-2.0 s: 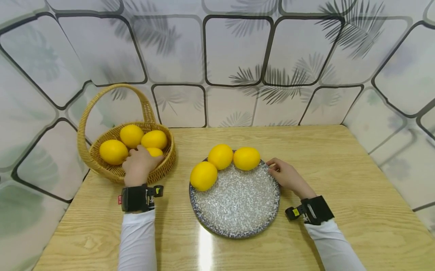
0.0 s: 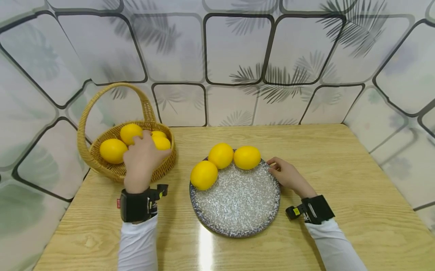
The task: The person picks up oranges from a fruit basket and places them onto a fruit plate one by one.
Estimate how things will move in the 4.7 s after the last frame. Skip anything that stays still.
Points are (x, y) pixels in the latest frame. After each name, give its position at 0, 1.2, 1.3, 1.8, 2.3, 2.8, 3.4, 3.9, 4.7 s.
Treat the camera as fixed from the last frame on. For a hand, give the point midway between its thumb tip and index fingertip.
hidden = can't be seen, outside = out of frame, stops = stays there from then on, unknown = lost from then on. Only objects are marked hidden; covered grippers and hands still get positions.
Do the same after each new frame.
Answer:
yellow orange: (158, 146) (199, 148) (203, 149) (219, 156) (227, 164) (233, 171) (233, 178) stops
left hand: (159, 141) (204, 146) (208, 147) (222, 155) (231, 164) (237, 170) (238, 175) stops

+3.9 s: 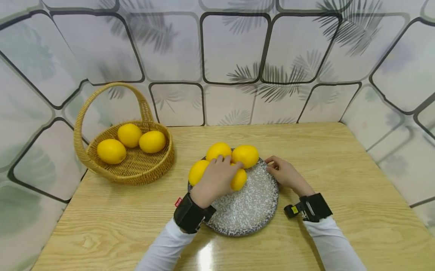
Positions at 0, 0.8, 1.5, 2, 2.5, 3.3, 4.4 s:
left hand: (238, 178) (237, 177) (232, 164) (200, 141) (154, 131) (148, 147) (156, 144)

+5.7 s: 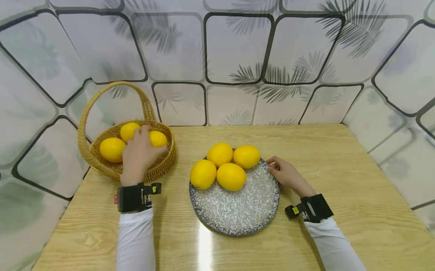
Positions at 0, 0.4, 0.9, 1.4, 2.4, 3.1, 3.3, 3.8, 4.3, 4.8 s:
yellow orange: (155, 140) (164, 135) (189, 140) (204, 143) (229, 159) (237, 160) (241, 162) (250, 165) (259, 173) (260, 178)
left hand: (158, 137) (169, 132) (194, 138) (209, 142) (236, 158) (245, 160) (247, 161) (256, 165) (265, 173) (268, 179)

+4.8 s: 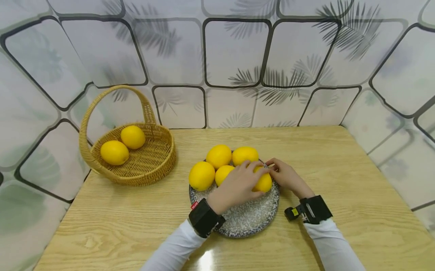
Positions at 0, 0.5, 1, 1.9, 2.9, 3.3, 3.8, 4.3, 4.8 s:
left hand: (267, 181) (265, 179) (263, 177) (247, 159) (200, 135) (159, 133) (133, 144) (126, 145) (121, 146)

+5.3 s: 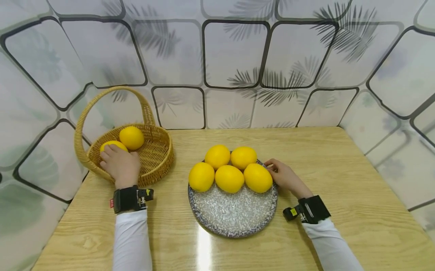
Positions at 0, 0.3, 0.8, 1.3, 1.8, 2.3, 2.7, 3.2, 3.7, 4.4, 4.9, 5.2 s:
yellow orange: (113, 153) (115, 152) (112, 153) (113, 153) (120, 151) (109, 156) (113, 152) (121, 153) (133, 156) (145, 160) (145, 154) (147, 150)
left hand: (121, 148) (121, 147) (125, 147) (123, 148) (130, 146) (129, 151) (116, 146) (123, 144) (136, 148) (144, 148) (146, 143) (150, 138)

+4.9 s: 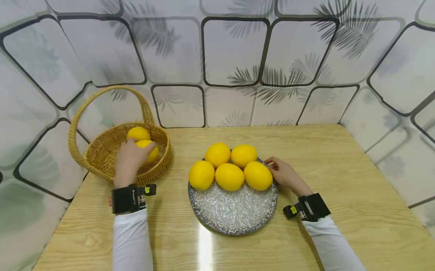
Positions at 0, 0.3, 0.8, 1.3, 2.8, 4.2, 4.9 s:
yellow orange: (145, 153) (147, 149) (180, 160) (205, 173) (214, 196) stops
left hand: (145, 142) (150, 136) (189, 154) (218, 171) (229, 184) (224, 174) (212, 162)

